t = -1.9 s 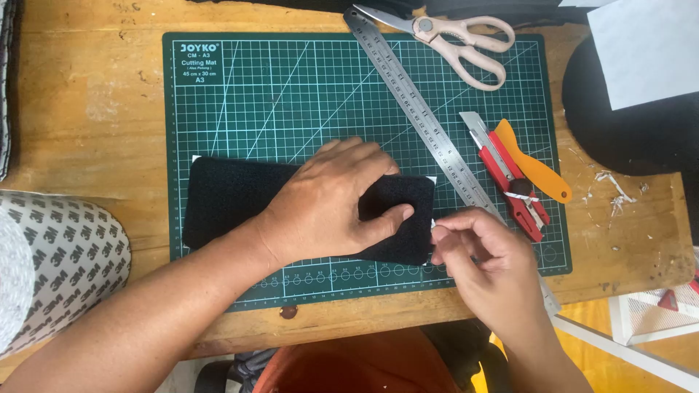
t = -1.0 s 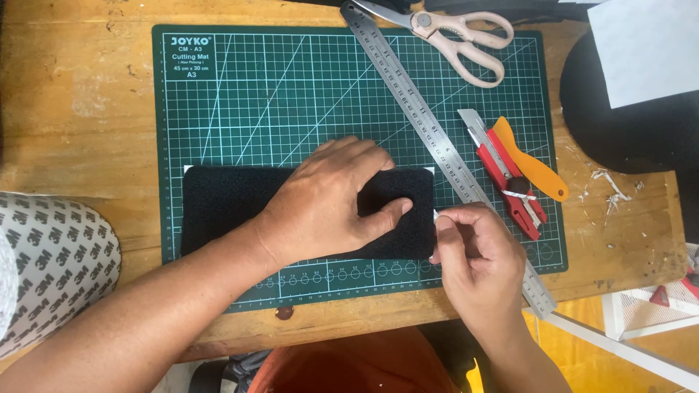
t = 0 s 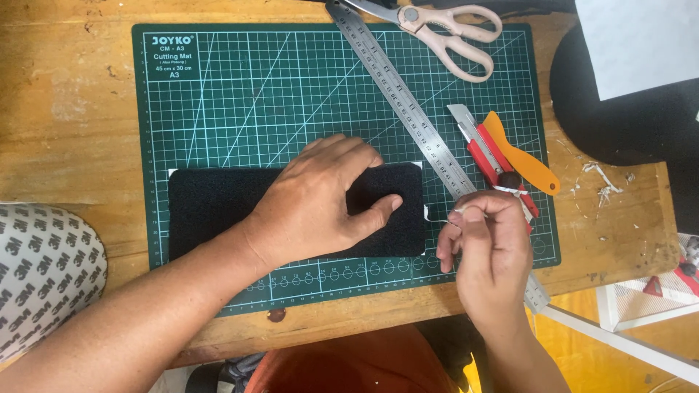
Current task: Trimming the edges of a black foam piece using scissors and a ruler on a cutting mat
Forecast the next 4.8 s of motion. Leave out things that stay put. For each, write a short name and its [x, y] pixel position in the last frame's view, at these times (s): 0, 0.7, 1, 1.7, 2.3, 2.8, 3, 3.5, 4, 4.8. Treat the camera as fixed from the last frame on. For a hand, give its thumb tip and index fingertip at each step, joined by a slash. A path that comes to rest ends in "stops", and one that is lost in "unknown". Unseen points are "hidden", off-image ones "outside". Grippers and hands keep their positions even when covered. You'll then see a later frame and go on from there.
left hand: [396, 202]/[375, 175] [395, 201]/[377, 170] [391, 195]/[373, 167] [392, 190]/[373, 166] [389, 187]/[370, 162] [389, 185]/[371, 162] [390, 187]/[371, 163] [388, 183]/[369, 161] [388, 179]/[369, 156] [382, 169]/[360, 161]
right hand: [473, 211]/[464, 217] [659, 229]/[656, 227] [649, 223]/[649, 199] [650, 209]/[646, 193] [651, 204]/[636, 183] [656, 201]/[645, 177] [662, 187]/[662, 180] [643, 208]/[630, 177] [618, 183]/[614, 164] [445, 55]/[445, 16]

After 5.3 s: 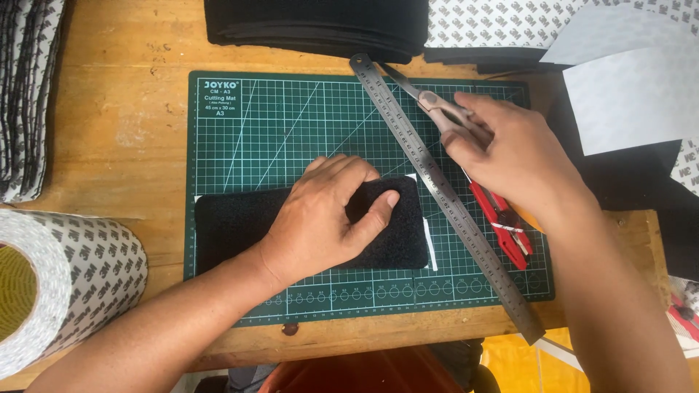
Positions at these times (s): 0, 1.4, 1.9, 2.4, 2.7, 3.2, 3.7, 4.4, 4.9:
black foam piece: [311, 229] [294, 234] [297, 241] stops
pink-handled scissors: [440, 111] [437, 307] [429, 300] [427, 295] stops
left hand: [390, 198]/[373, 194] [383, 195]/[358, 192] [386, 205]/[362, 201] [387, 210]/[362, 211] stops
right hand: [451, 136]/[455, 96] [443, 302]/[421, 331] [453, 378]/[418, 296] [442, 359]/[412, 296] [444, 356]/[408, 301] [437, 352]/[410, 298] [433, 352]/[409, 297] [435, 344]/[414, 295] [440, 345]/[407, 298]

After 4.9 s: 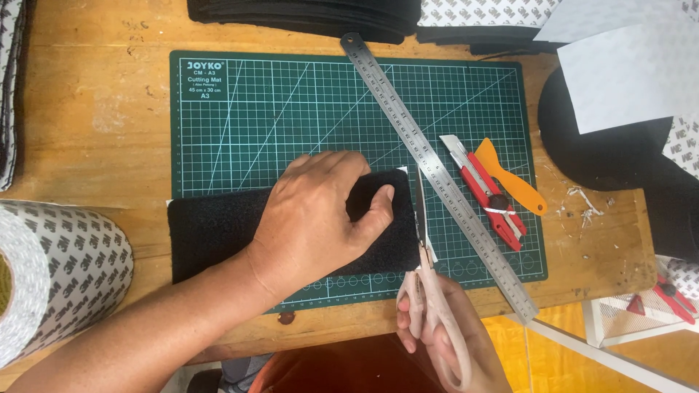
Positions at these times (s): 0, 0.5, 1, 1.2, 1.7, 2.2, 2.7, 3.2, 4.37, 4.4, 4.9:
black foam piece: [294, 229] [294, 229] [285, 222] [293, 202] stops
pink-handled scissors: [426, 271] [425, 270] [460, 250] [440, 251] [446, 236] [434, 240] [471, 216] [484, 123] [486, 116] stops
thin white backing strip: [431, 249] [435, 237] [438, 225] [439, 221] [433, 223] [425, 226] [386, 120] [403, 157] [400, 197] [399, 201] [411, 231]
left hand: [387, 193]/[360, 189] [387, 190]/[362, 184] [379, 182]/[355, 177] [379, 177]/[361, 131] [406, 203]/[384, 148] [404, 224]/[408, 217] [369, 144]/[373, 149] [384, 165]/[384, 158] [411, 215]/[410, 183] [413, 218]/[410, 181] [426, 248]/[412, 186]
right hand: [442, 324]/[406, 281] [424, 330]/[416, 279] [451, 310]/[456, 258] [444, 303]/[462, 246] [431, 279]/[479, 229] [422, 282]/[466, 231] [443, 288]/[502, 205] [498, 160]/[505, 110] [417, 201]/[409, 194] [415, 204]/[407, 196] [427, 238]/[417, 235]

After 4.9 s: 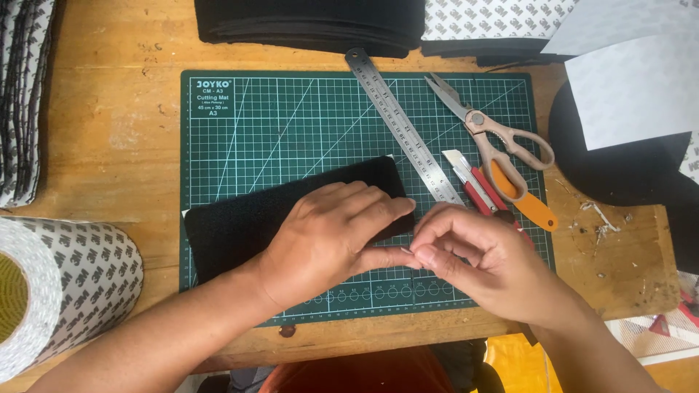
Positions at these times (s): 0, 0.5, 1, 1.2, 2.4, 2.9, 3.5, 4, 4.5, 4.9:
black foam piece: [298, 219] [298, 219] [298, 219] [298, 219] [298, 219] [298, 219] [298, 219] [298, 222] [306, 228] [285, 214]
thin white backing strip: [407, 251] [489, 227] [537, 229] [556, 229] stops
left hand: [421, 270]/[407, 206] [404, 220]/[398, 211] [416, 237]/[400, 226] [430, 254]/[381, 240] [430, 273]/[372, 250] [396, 211]/[383, 198] [377, 194]/[363, 168] [377, 208]/[362, 167] [383, 207]/[388, 179] [378, 196]/[376, 183]
right hand: [423, 258]/[413, 255] [498, 253]/[499, 237] [600, 230]/[605, 219] [596, 223]/[606, 228] [429, 284]/[439, 282] [598, 224]/[597, 219] [604, 239]/[610, 235] [621, 233]/[620, 210] [413, 210]/[404, 193] [400, 211]/[392, 187]

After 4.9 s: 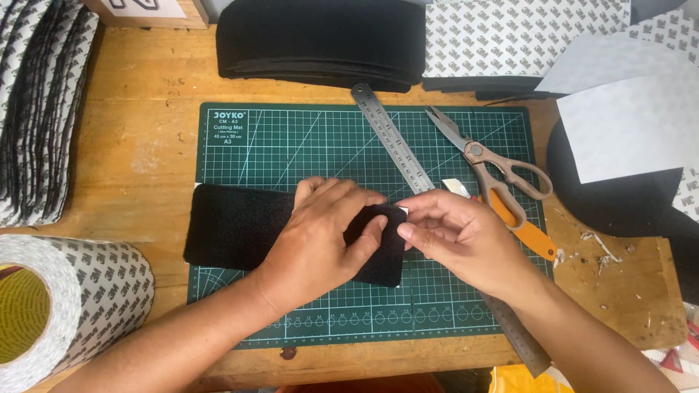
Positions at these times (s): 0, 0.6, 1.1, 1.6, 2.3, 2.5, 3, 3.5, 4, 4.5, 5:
black foam piece: [295, 236] [291, 232] [286, 236] [279, 241] [274, 242] [274, 244] [274, 245] [277, 243] stops
pink-handled scissors: [487, 163] [484, 161] [489, 161] [504, 174] [447, 226] [444, 241] [432, 250] [427, 247] [427, 247] [425, 245] [421, 238]
left hand: [383, 221]/[381, 209] [379, 215]/[376, 206] [378, 216]/[379, 211] [373, 217]/[372, 210] [367, 213]/[364, 211] [366, 215]/[363, 214] [369, 220]/[367, 220] stops
right hand: [404, 235]/[397, 211] [495, 192]/[502, 164] [508, 194]/[509, 159] [527, 226]/[527, 146] [470, 283]/[434, 216] [463, 297]/[421, 226] [439, 306]/[413, 239] [434, 300]/[411, 236] [433, 295]/[410, 238] [431, 292]/[408, 238] [430, 284]/[407, 233]

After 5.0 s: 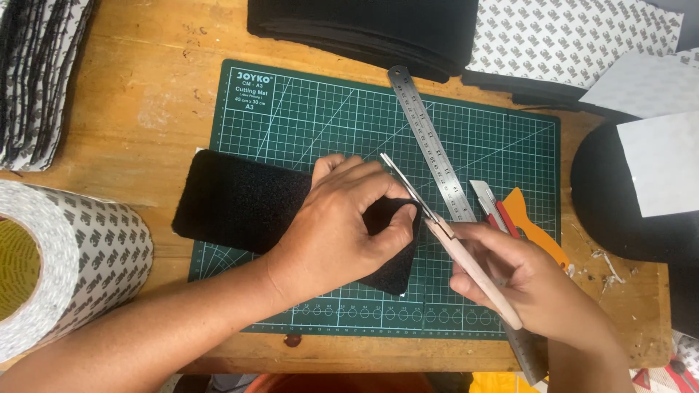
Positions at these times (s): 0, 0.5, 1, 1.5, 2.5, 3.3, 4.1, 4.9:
black foam piece: [297, 221] [301, 217] [367, 254] [402, 256] [402, 256] [402, 256] [406, 257] [413, 269]
pink-handled scissors: [448, 238] [469, 211] [455, 216] [456, 209] [461, 208] [454, 211] [468, 205] [470, 203]
left hand: [410, 213]/[405, 213] [405, 217]/[409, 214] [440, 355]/[450, 349] [439, 277]/[437, 283] [420, 218]/[418, 193] [393, 170]/[392, 175] [381, 171]/[372, 126] [394, 199]/[389, 125]
right hand: [450, 286]/[431, 231] [459, 254]/[450, 205] [446, 256]/[435, 206] [438, 254]/[449, 196] [446, 229]/[484, 185] [456, 228]/[475, 190] [450, 245]/[463, 197] [451, 242]/[461, 195]

